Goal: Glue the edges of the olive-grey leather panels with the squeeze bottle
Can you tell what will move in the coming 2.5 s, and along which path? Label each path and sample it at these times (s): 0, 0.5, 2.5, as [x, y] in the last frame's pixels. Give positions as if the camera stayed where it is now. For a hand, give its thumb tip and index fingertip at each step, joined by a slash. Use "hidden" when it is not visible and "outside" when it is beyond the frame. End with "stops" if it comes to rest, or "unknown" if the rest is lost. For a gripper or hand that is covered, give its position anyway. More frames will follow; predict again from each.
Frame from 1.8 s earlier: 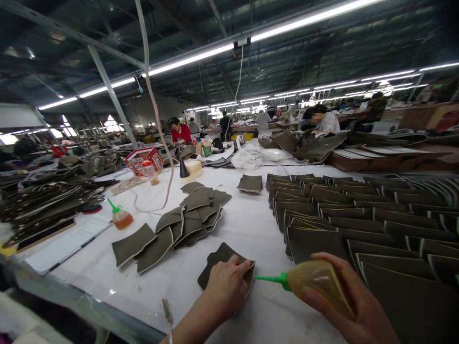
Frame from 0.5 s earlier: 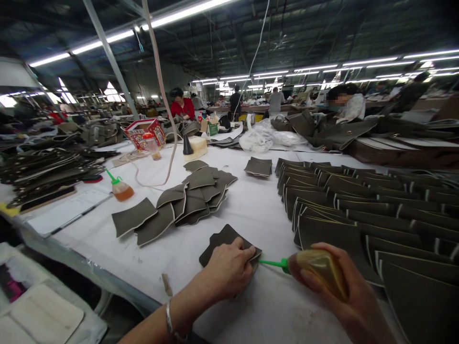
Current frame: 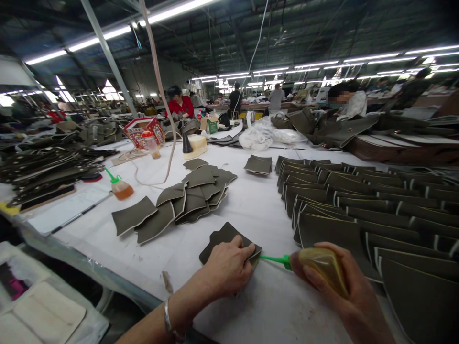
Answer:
amber glue squeeze bottle with green nozzle: [318, 269] [309, 296] [310, 294]
right hand: [310, 266]/[317, 252] [308, 282]/[311, 266] [306, 281]/[317, 267]

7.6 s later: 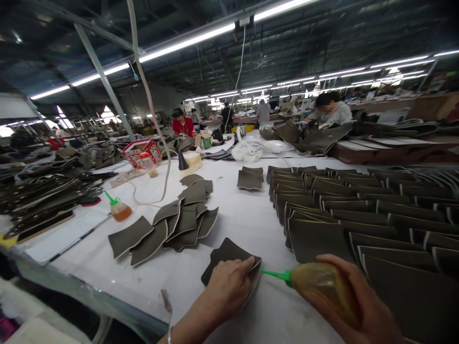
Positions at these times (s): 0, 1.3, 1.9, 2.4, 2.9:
amber glue squeeze bottle with green nozzle: [321, 288] [312, 279] [308, 303] [310, 305] [312, 308]
right hand: [313, 284]/[319, 260] [305, 276]/[312, 259] [305, 291]/[309, 275] unknown

